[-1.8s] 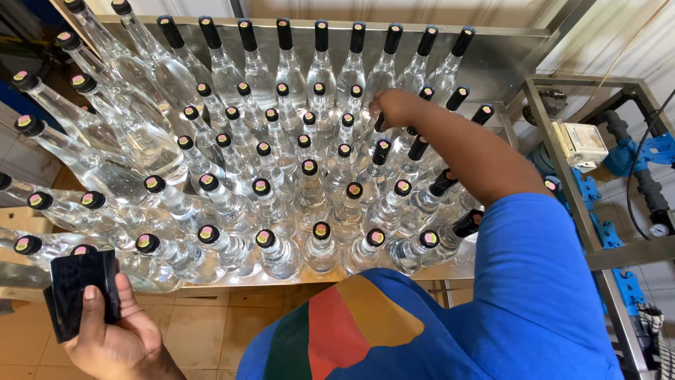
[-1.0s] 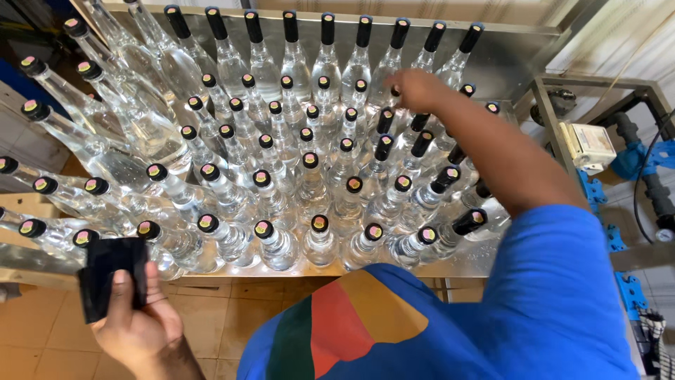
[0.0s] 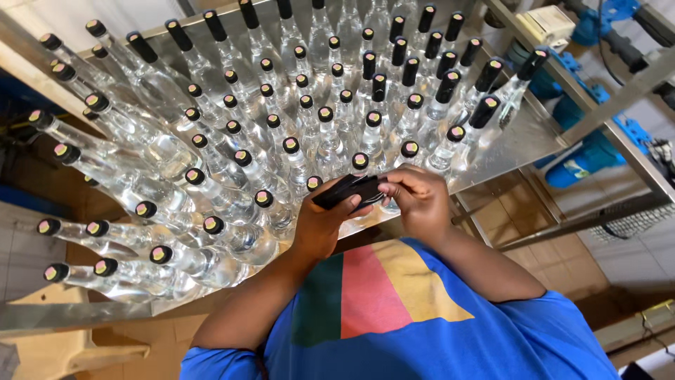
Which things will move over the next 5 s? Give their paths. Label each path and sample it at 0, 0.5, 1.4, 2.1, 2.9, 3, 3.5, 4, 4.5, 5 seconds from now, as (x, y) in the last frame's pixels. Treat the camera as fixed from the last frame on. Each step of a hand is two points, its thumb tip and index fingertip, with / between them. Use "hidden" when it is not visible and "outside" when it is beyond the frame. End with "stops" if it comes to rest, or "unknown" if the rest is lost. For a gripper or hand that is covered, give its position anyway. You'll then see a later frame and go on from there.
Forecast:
stack of black shrink sleeves: (346, 191) (325, 186) (307, 155) (270, 163) (278, 171) (278, 170) (281, 174) (282, 174) (284, 174) (324, 168)
black shrink sleeve: (367, 187) (346, 184) (387, 79) (369, 24) (365, 33) (365, 34) (361, 38) stops
left hand: (360, 195)/(356, 178) (337, 192)/(336, 169) (319, 157)/(309, 144) (279, 162)/(271, 151) (288, 170)/(278, 161) (287, 169)/(279, 160) (289, 172)/(279, 162) (290, 172)/(282, 162) (293, 173)/(286, 167) (346, 170)/(337, 160)
right hand: (380, 183)/(378, 181) (355, 177)/(353, 177) (415, 86)/(403, 84) (375, 20)/(372, 23) (369, 52)/(355, 27) (368, 42)/(365, 37) (365, 50)/(362, 41) (369, 48)/(373, 37) (369, 44)/(357, 9) (344, 162)/(355, 147)

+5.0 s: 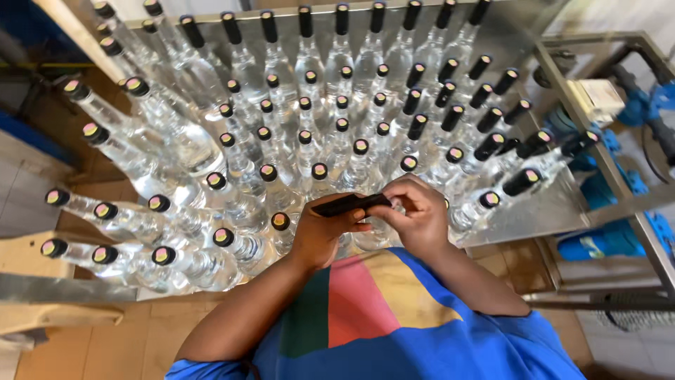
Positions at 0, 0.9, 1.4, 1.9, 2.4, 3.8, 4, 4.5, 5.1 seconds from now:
stack of black shrink sleeves: (346, 205) (350, 219) (341, 222) (313, 213) (293, 197) (291, 203) (296, 205) (296, 208) (314, 199)
black shrink sleeve: hidden (369, 227) (363, 223) (372, 206) (393, 124) (380, 126) (380, 127) (375, 135) (374, 134)
left hand: (368, 213)/(361, 199) (359, 227)/(363, 206) (345, 230)/(356, 209) (339, 219)/(340, 198) (308, 198)/(302, 181) (306, 200)/(296, 185) (311, 203)/(301, 189) (312, 206)/(303, 191) (333, 197)/(322, 192)
right hand: (369, 208)/(385, 196) (377, 222)/(373, 214) (371, 225)/(385, 209) (411, 214)/(390, 198) (403, 121)/(400, 116) (390, 138)/(371, 121) (382, 140)/(379, 130) (382, 144)/(377, 136) (336, 194)/(329, 170)

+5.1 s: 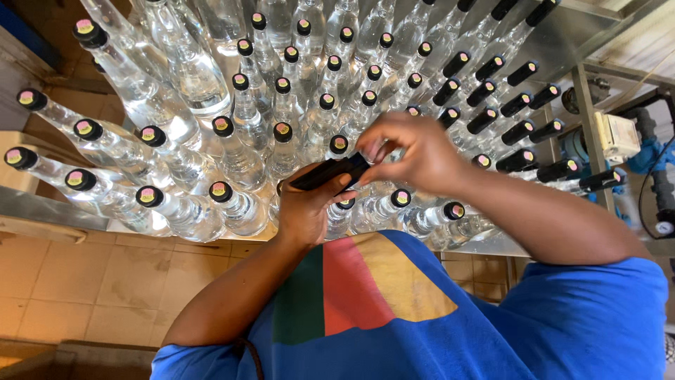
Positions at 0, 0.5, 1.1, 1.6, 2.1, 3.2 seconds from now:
stack of black shrink sleeves: (329, 173) (351, 168) (350, 176) (341, 178) (328, 156) (322, 167)
black shrink sleeve: hidden (380, 167) (389, 176) (380, 172) (430, 78) (410, 79)
left hand: (351, 176)/(339, 167) (364, 176)/(359, 155) (357, 186)/(361, 158) (354, 184)/(358, 160) (334, 162)/(328, 144) (328, 173)/(325, 152)
right hand: (359, 175)/(358, 146) (392, 150)/(385, 145) (401, 175)/(409, 179) (395, 174)/(396, 169) (445, 80)/(442, 73) (403, 94)/(416, 76)

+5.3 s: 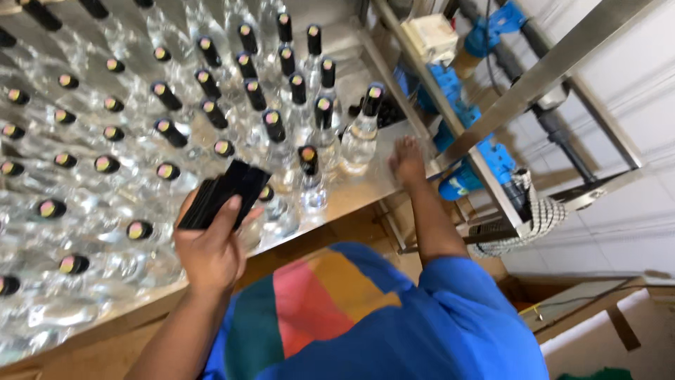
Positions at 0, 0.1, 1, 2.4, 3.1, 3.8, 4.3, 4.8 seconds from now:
stack of black shrink sleeves: (225, 195) (227, 190) (61, 270) (1, 262) (3, 268) (2, 273) outside outside
black shrink sleeve: hidden hidden (103, 253) (174, 41) (174, 49) (171, 54) (178, 57) (178, 57)
left hand: (236, 200)/(221, 188) (242, 198)/(227, 188) (84, 272)/(76, 248) (17, 259)/(7, 243) (21, 262)/(12, 246) (24, 261)/(6, 250) (13, 245)/(3, 240) outside
right hand: (399, 155)/(404, 141) (420, 133)/(416, 129) (68, 257)/(77, 250) (168, 33)/(166, 30) (167, 64)/(164, 39) (166, 65)/(155, 43) outside outside

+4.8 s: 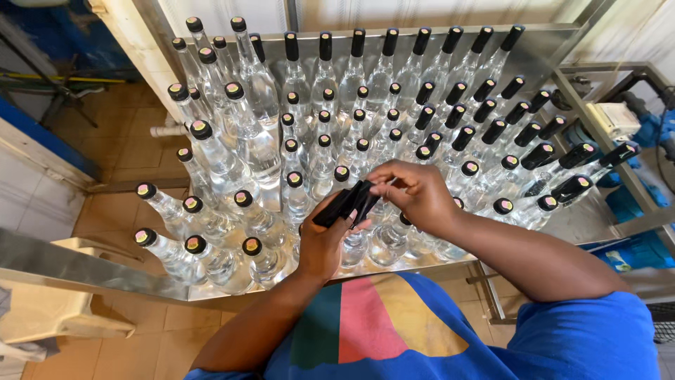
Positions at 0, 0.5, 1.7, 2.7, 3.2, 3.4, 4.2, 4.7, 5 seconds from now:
stack of black shrink sleeves: (345, 205) (346, 208) (338, 196) (336, 207) (334, 209) (333, 210) stops
black shrink sleeve: (366, 201) (365, 202) (397, 129) (390, 133) (391, 134) (389, 131) (393, 133) (391, 143) (394, 138)
left hand: (356, 209)/(351, 190) (357, 212)/(356, 190) (349, 199)/(341, 183) (347, 209)/(339, 192) (346, 210)/(339, 193) (345, 211)/(338, 194) (342, 210)/(335, 194) stops
right hand: (371, 189)/(369, 173) (377, 198)/(378, 194) (406, 128)/(401, 120) (394, 145)/(385, 135) (391, 146)/(385, 136) (389, 144)/(384, 131) (396, 143)/(386, 134) (394, 151)/(383, 143) (397, 148)/(383, 134)

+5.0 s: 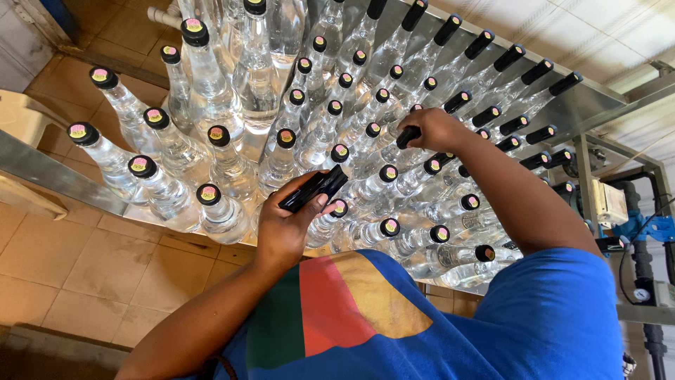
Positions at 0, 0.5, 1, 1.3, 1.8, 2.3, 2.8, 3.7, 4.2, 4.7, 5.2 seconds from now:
stack of black shrink sleeves: (313, 189) (329, 195) (363, 216) (362, 208) (356, 195) (337, 186) (336, 189) (331, 183) (359, 115) (412, 97) (398, 101)
black shrink sleeve: hidden hidden (386, 230) (388, 224) (438, 176) (422, 102) (421, 104) (408, 116) hidden hidden hidden
left hand: (326, 194)/(326, 172) (342, 204)/(333, 190) (380, 233)/(380, 211) (383, 230)/(385, 207) (367, 209)/(370, 189) (351, 193)/(347, 174) (352, 194)/(348, 175) (346, 188)/(339, 173) (374, 123)/(361, 112) (417, 105)/(419, 89) (398, 103)/(399, 83)
right hand: (407, 148)/(399, 128) (421, 133)/(424, 122) (396, 228)/(404, 227) (405, 222)/(417, 212) (455, 197)/(448, 187) (433, 101)/(431, 94) (416, 94)/(421, 85) (407, 124)/(402, 111) (398, 124)/(407, 95) (445, 109)/(448, 101) (457, 121)/(449, 100)

